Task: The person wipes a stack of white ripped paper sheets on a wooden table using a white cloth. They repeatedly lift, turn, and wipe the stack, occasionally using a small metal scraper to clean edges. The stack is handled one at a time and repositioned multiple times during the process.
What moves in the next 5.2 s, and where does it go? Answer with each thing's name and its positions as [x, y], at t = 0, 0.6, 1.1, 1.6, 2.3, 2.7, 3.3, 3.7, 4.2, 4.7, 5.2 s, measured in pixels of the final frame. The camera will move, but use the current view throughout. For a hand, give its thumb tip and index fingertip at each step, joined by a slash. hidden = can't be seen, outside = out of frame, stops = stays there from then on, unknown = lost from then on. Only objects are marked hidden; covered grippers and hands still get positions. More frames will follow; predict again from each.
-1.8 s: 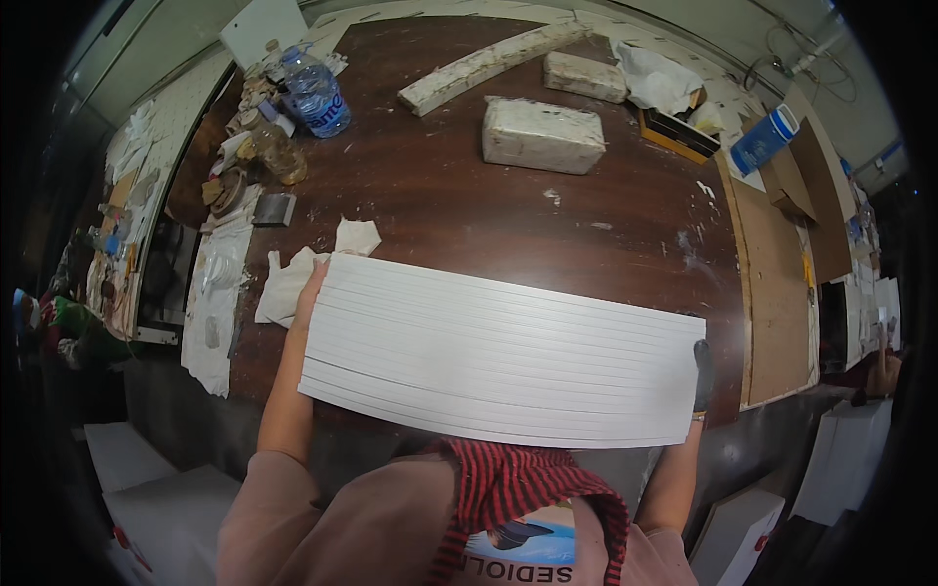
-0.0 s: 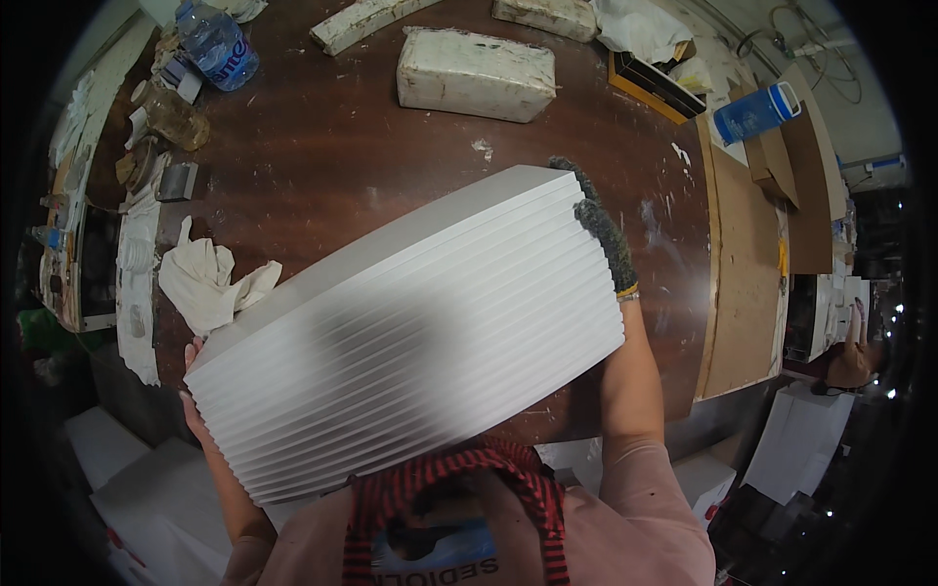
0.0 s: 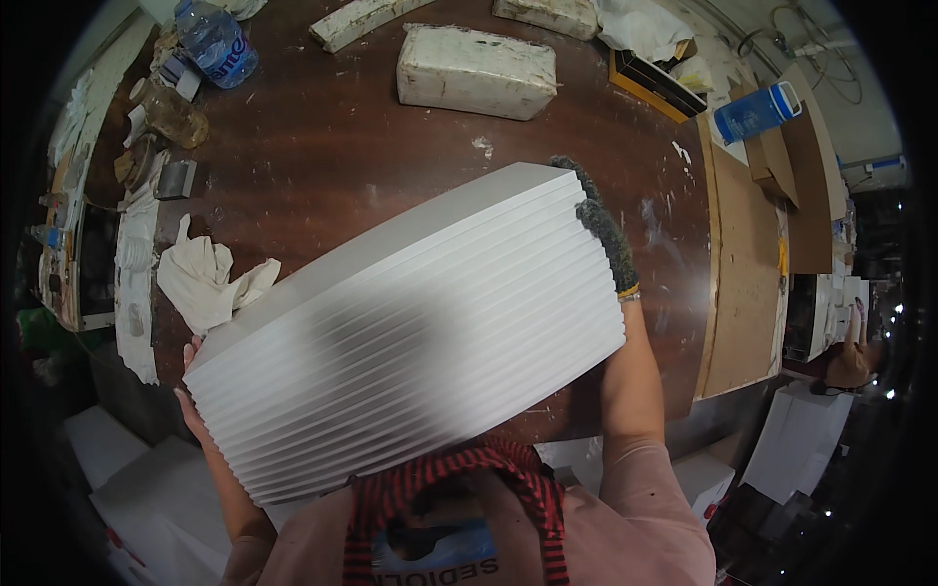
stack of white panels: [418, 334] [415, 336] [420, 337] [428, 340] [428, 345] [421, 348] [417, 345] [414, 341] [413, 340] [408, 327] [401, 309]
left hand: [175, 389]/[190, 343] [189, 358]/[206, 339] [189, 367]/[201, 341] [188, 367]/[198, 345] [197, 381]/[202, 362] [197, 382]/[200, 365] [198, 367]/[204, 356] [178, 339]/[187, 336] [252, 359]/[254, 321] [317, 283]/[325, 257] [303, 256]/[305, 268]
right hand: [583, 209]/[565, 167] [616, 217]/[578, 206] [600, 333]/[603, 314] [581, 368]/[592, 345] [592, 373]/[603, 351] [585, 368]/[595, 346] [572, 357]/[583, 335] [566, 352]/[576, 330] [500, 407]/[505, 383] [473, 418]/[474, 394] [465, 351]/[471, 322]

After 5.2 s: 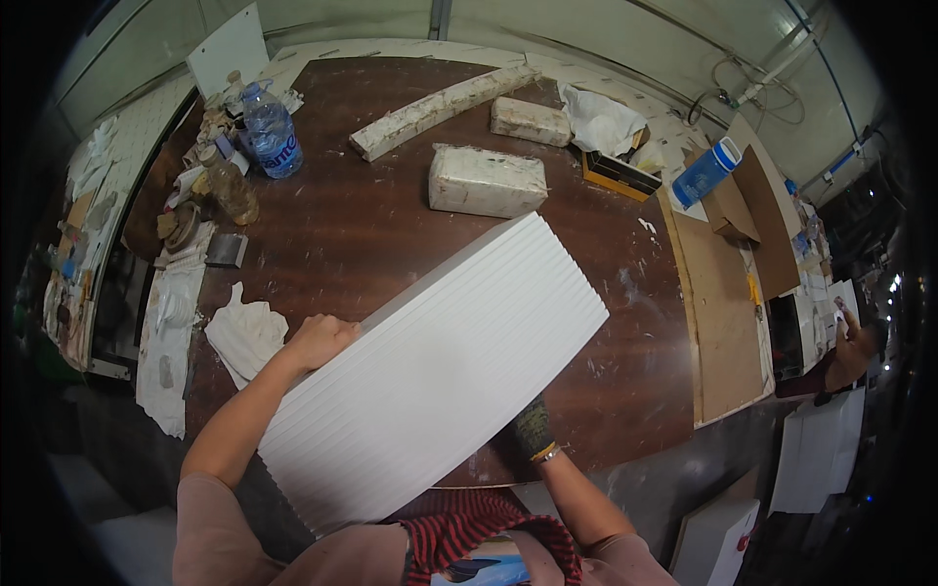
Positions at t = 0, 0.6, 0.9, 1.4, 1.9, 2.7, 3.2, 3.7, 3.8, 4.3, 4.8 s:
stack of white panels: [437, 374] [452, 365] [467, 365] [541, 365] [566, 363] [549, 357] [558, 347] [515, 351] [503, 350] [465, 298] [462, 280]
left hand: [356, 327]/[352, 340] [378, 350]/[383, 370] [390, 360]/[396, 383] [476, 398]/[489, 413] [455, 327]/[457, 325] [494, 183]/[513, 211] [553, 191]/[568, 210] [473, 220]/[495, 205] [438, 219]/[458, 202] [306, 219]/[318, 195] [311, 194]/[325, 186]
right hand: [491, 408]/[494, 384] [534, 344]/[530, 333] [540, 333]/[538, 327] [582, 324]/[578, 318] [630, 415]/[625, 396] [554, 413]/[555, 399] [602, 438]/[605, 426] [631, 434]/[633, 421] [642, 424]/[644, 409] [625, 288]/[625, 272] [621, 258]/[615, 246]

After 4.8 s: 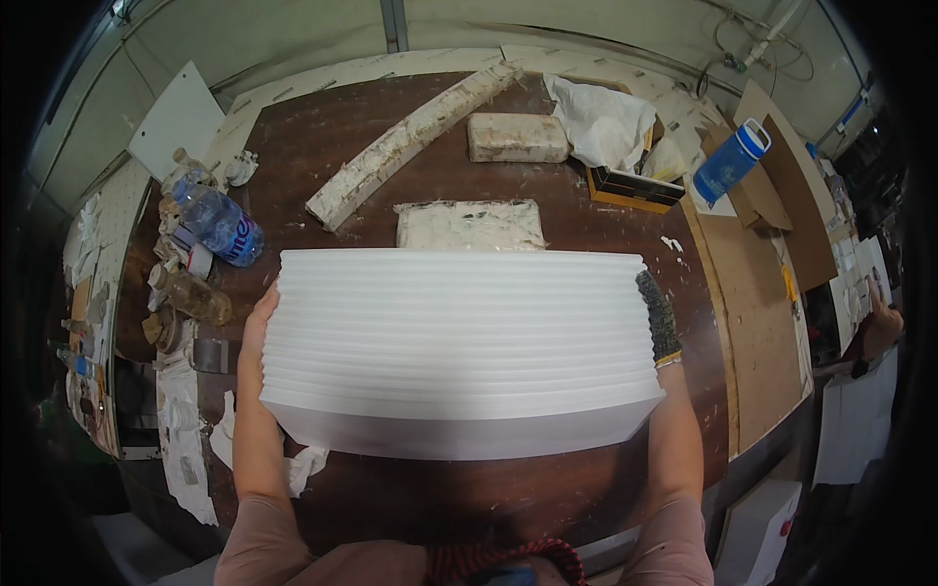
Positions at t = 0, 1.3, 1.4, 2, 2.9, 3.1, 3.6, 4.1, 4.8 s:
white wiping cloth: [264, 454] [264, 454] [264, 461] [267, 366] [276, 282] [420, 242] [392, 271] [218, 307] [246, 359]
left hand: [273, 290]/[290, 271] [268, 428]/[253, 402] [281, 464]/[263, 437] [226, 346]/[221, 333] [265, 270]/[279, 240] [480, 274]/[520, 262] [470, 292]/[485, 287] [231, 297]/[239, 272] [256, 328]/[254, 306]
right hand: [644, 289]/[636, 273] [632, 299]/[649, 287] [631, 300]/[647, 283] [634, 284]/[653, 286] [632, 287]/[651, 295] [632, 289]/[652, 296] [632, 286]/[651, 292] [639, 281]/[646, 294] [639, 281]/[641, 296]

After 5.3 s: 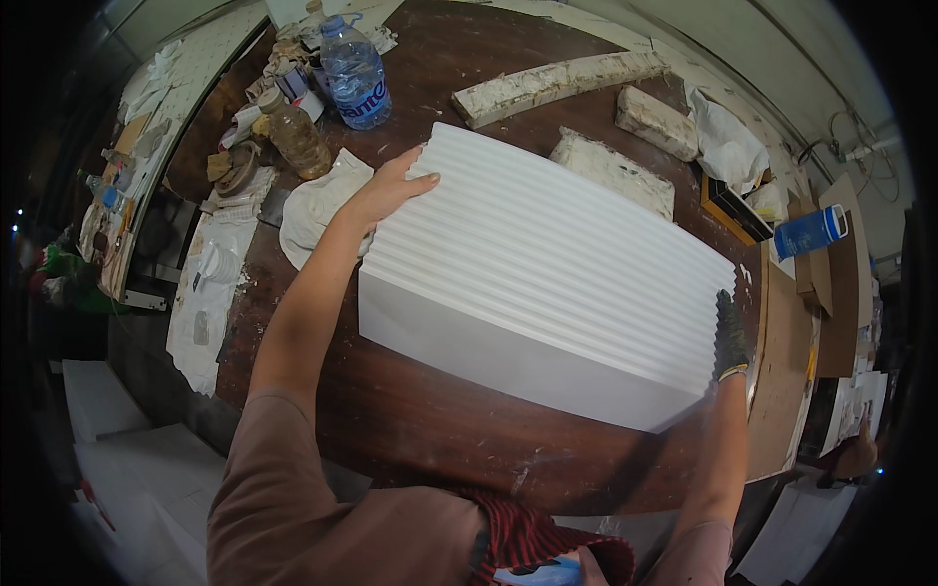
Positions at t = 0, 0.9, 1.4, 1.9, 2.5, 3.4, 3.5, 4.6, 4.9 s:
white wiping cloth: [319, 214] [319, 214] [337, 214] [581, 319] [435, 265] [682, 321] [638, 311] [458, 415] [442, 417]
left hand: [435, 176]/[424, 150] [408, 187]/[409, 176] [327, 213]/[331, 190] [621, 374]/[659, 350] [445, 293]/[480, 265] [688, 295]/[700, 273] [632, 312]/[664, 304] [421, 391]/[426, 376] [226, 327]/[225, 320]
right hand: [724, 300]/[716, 289] [725, 336]/[736, 324] [679, 393]/[689, 389] [662, 396]/[674, 387] [660, 393]/[671, 381] [666, 394]/[668, 376] [667, 395]/[669, 376] [655, 384]/[670, 378] [672, 378]/[686, 371]

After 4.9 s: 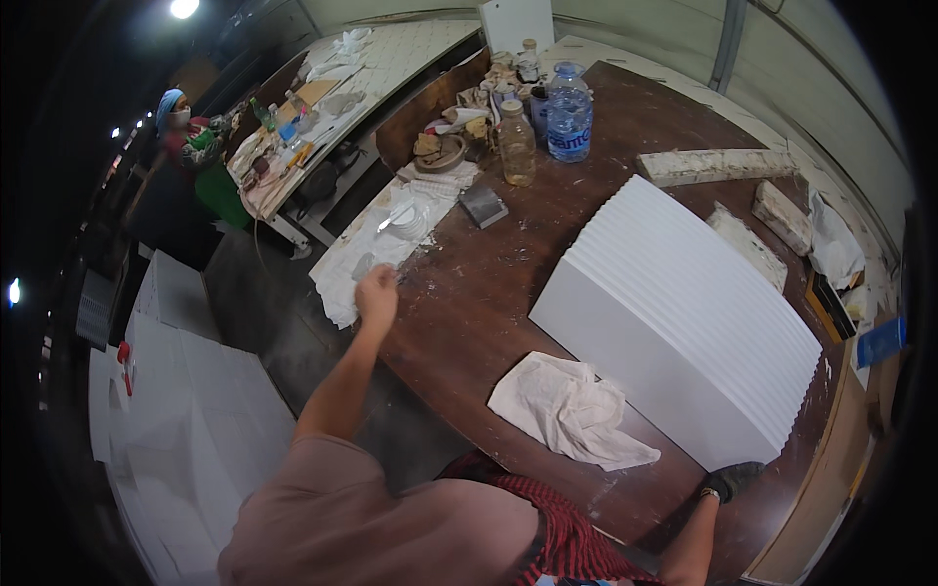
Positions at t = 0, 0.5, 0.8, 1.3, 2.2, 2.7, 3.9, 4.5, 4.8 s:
small gray scraper: [362, 268] [369, 257] [585, 248] [747, 366] [816, 358] [820, 360] [663, 181] [680, 216] [641, 199]
left hand: [391, 275]/[392, 269] [377, 259]/[368, 246] [559, 247]/[580, 232] [733, 356]/[751, 358] [805, 361]/[813, 349] [808, 365]/[812, 348] [663, 185]/[654, 171] [669, 225]/[664, 208] [626, 199]/[631, 183]
right hand: [745, 454]/[757, 451] [744, 465]/[756, 462] [740, 470]/[751, 467] [729, 468]/[741, 464] [729, 462]/[741, 453] [730, 461]/[744, 452] [731, 464]/[743, 458] stops

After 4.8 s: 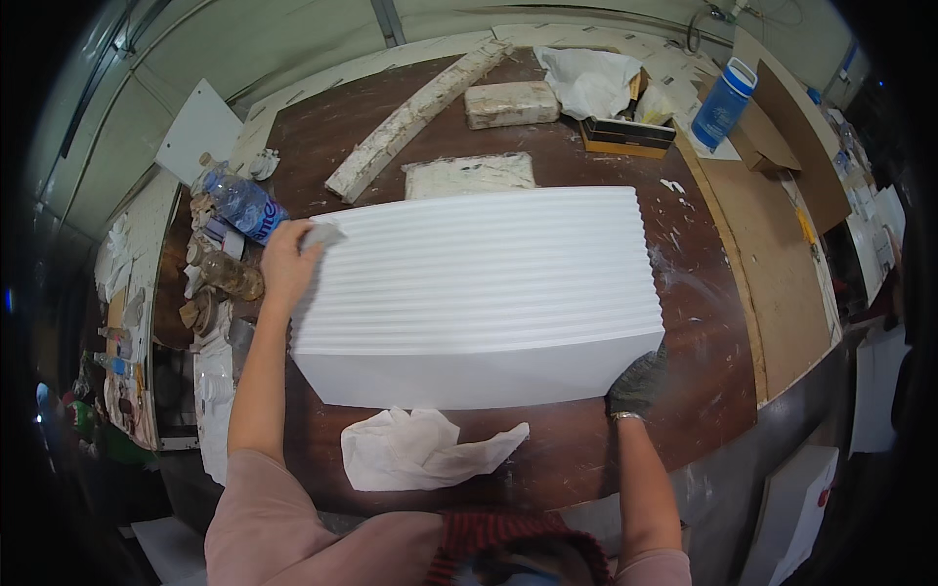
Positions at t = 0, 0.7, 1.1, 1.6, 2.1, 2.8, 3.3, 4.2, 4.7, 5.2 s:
white wiping cloth: [418, 450] [418, 450] [418, 450] [418, 450] [418, 450] [418, 450] [418, 450] [477, 338] [602, 266] [687, 248]
small gray scraper: [325, 236] [681, 254] [446, 269] [329, 273] [327, 295] [263, 242] [236, 423] [246, 436] hidden hidden
left hand: [317, 247]/[310, 230] [640, 249]/[658, 236] [423, 262]/[443, 251] [335, 283]/[321, 265] [344, 304]/[330, 289] [273, 247]/[265, 246] [242, 427]/[232, 426] [515, 334]/[523, 279] [580, 230]/[597, 216] [686, 233]/[711, 229]
right hand: [640, 354]/[651, 336] [627, 355]/[636, 336] [632, 353]/[645, 334] [641, 347]/[651, 335] [670, 345]/[665, 368] [651, 344]/[657, 348] [663, 335]/[674, 331] [629, 354]/[642, 337] [627, 355]/[634, 337] [629, 353]/[631, 335]

